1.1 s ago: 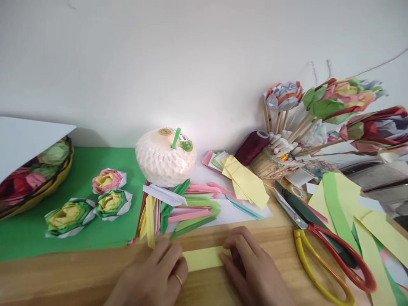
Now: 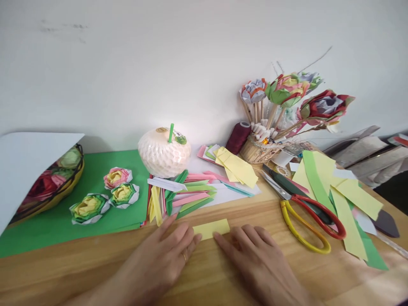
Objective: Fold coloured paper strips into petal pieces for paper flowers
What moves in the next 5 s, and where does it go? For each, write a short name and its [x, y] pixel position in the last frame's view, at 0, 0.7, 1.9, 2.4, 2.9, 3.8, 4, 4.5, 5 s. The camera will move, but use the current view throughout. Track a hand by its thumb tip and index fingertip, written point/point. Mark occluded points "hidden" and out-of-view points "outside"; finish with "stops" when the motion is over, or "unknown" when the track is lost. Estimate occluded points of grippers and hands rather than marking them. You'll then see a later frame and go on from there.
yellow paper strip: [208, 230] [205, 232] [218, 234] [214, 236] [213, 222] [211, 212] stops
left hand: [190, 252]/[199, 236] [169, 255]/[180, 242] [217, 259]/[225, 242] [205, 240]/[213, 230] [200, 233]/[204, 235] [195, 225]/[199, 230] [197, 224]/[197, 231] stops
right hand: [229, 249]/[214, 236] [247, 244]/[230, 235] unknown

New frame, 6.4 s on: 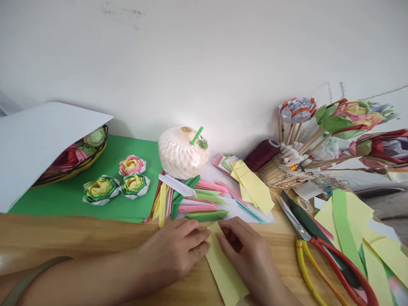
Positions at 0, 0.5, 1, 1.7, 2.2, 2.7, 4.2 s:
yellow paper strip: [223, 267] [222, 268] [220, 271] [222, 271] [223, 270] [219, 249] [217, 248]
left hand: [205, 246]/[211, 241] [207, 243]/[211, 238] [205, 245]/[210, 239] [204, 246]/[209, 239] [204, 243]/[209, 241] [210, 273]/[213, 270] [200, 283]/[193, 289]
right hand: [221, 231]/[217, 232] [223, 241]/[212, 241] [223, 252]/[213, 246] [224, 244]/[212, 242] [248, 269]/[240, 282] [231, 264]/[233, 281] [224, 261]/[226, 274]

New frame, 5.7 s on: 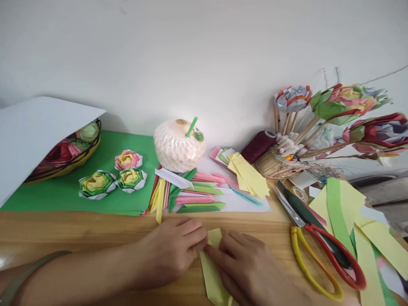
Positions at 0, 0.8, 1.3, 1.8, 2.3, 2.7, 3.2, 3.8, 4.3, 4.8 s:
yellow paper strip: [214, 269] [218, 270] [218, 273] [218, 273] [221, 248] [216, 233] [217, 231] [215, 231] [214, 228] [215, 227]
left hand: [203, 247]/[204, 243] [203, 257]/[210, 246] [204, 248]/[212, 243] [203, 253]/[211, 242] [201, 251]/[205, 238] [202, 247]/[202, 241] [207, 242]/[206, 247] [203, 242]/[201, 246] [203, 233]/[201, 243] [203, 229]/[201, 240]
right hand: [218, 261]/[209, 259] [224, 237]/[215, 240] [226, 251]/[212, 246] [222, 251]/[214, 251] [261, 239]/[255, 251] [243, 238]/[240, 249] [238, 234]/[233, 240] [235, 233]/[235, 242] [233, 230]/[235, 239] [232, 228]/[234, 239]

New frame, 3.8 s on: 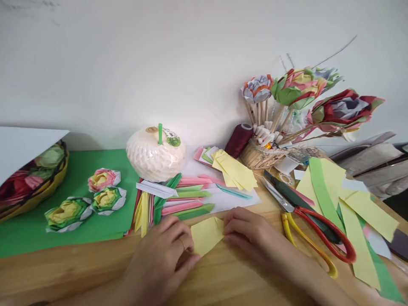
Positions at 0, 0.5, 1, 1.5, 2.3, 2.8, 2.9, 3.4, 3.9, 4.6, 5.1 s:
yellow paper strip: [205, 235] [204, 232] [205, 231] [206, 231] [206, 233] [204, 233] [204, 232] [204, 234] [207, 239] [212, 251] [216, 260]
left hand: [194, 250]/[192, 255] [193, 241]/[192, 251] [192, 236]/[192, 249] [190, 236]/[192, 246] [191, 237]/[192, 245] [195, 245]/[206, 245] [195, 251]/[205, 245] [193, 253]/[199, 249] [187, 252]/[186, 254] [188, 246]/[200, 236] [201, 286]/[212, 278]
right hand: [226, 233]/[226, 243] [224, 230]/[226, 240] [223, 229]/[225, 239] [223, 228]/[224, 235] [227, 230]/[226, 232] [224, 233]/[211, 237] [222, 237]/[207, 240] [231, 241]/[217, 244] [234, 233]/[223, 242] [219, 238]/[205, 234] [218, 239]/[211, 239]

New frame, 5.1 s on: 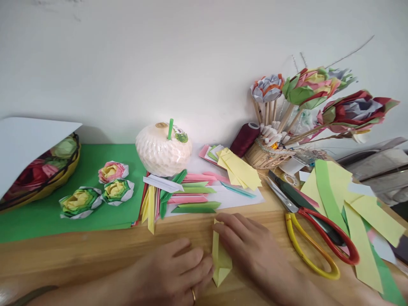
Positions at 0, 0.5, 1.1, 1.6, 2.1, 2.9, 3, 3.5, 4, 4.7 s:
yellow paper strip: [221, 253] [210, 234] [210, 234] [211, 232] [210, 228] [212, 226] [208, 227] [206, 225] [205, 225] [210, 239]
left hand: [207, 276]/[216, 270] [197, 247]/[194, 245] [198, 247]/[198, 246] [201, 239]/[199, 245] [195, 232]/[195, 240] [202, 240]/[206, 233] [200, 243]/[205, 234] [191, 253]/[202, 235] [189, 251]/[201, 235] [193, 257]/[203, 246]
right hand: [223, 233]/[215, 234] [227, 229]/[222, 234] [227, 240]/[220, 236] [229, 231]/[228, 241] [224, 226]/[226, 235] [223, 228]/[219, 225] [218, 242]/[210, 229] [201, 286]/[205, 231] [213, 292]/[211, 229] [237, 231]/[230, 228]

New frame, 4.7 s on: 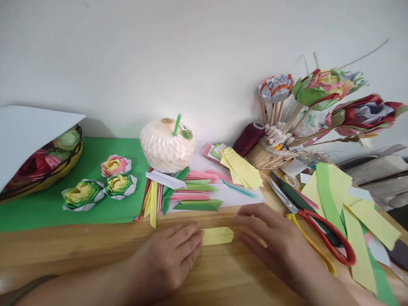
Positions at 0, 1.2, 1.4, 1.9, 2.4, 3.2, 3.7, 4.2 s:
yellow paper strip: [212, 236] [209, 233] [208, 235] [208, 241] [209, 250] [214, 230] [183, 187] [183, 174]
left hand: [196, 253]/[205, 243] [192, 225]/[193, 232] [197, 229]/[198, 234] [205, 241]/[198, 257] [204, 245]/[196, 258] [185, 223]/[191, 234] [175, 195]/[173, 197] [184, 214]/[189, 213]
right hand: [239, 229]/[232, 226] [224, 229]/[224, 232] [223, 229]/[226, 237] [214, 251]/[210, 258] [221, 253]/[209, 252] [247, 223]/[238, 233] [249, 205]/[237, 201] [247, 185]/[249, 174]

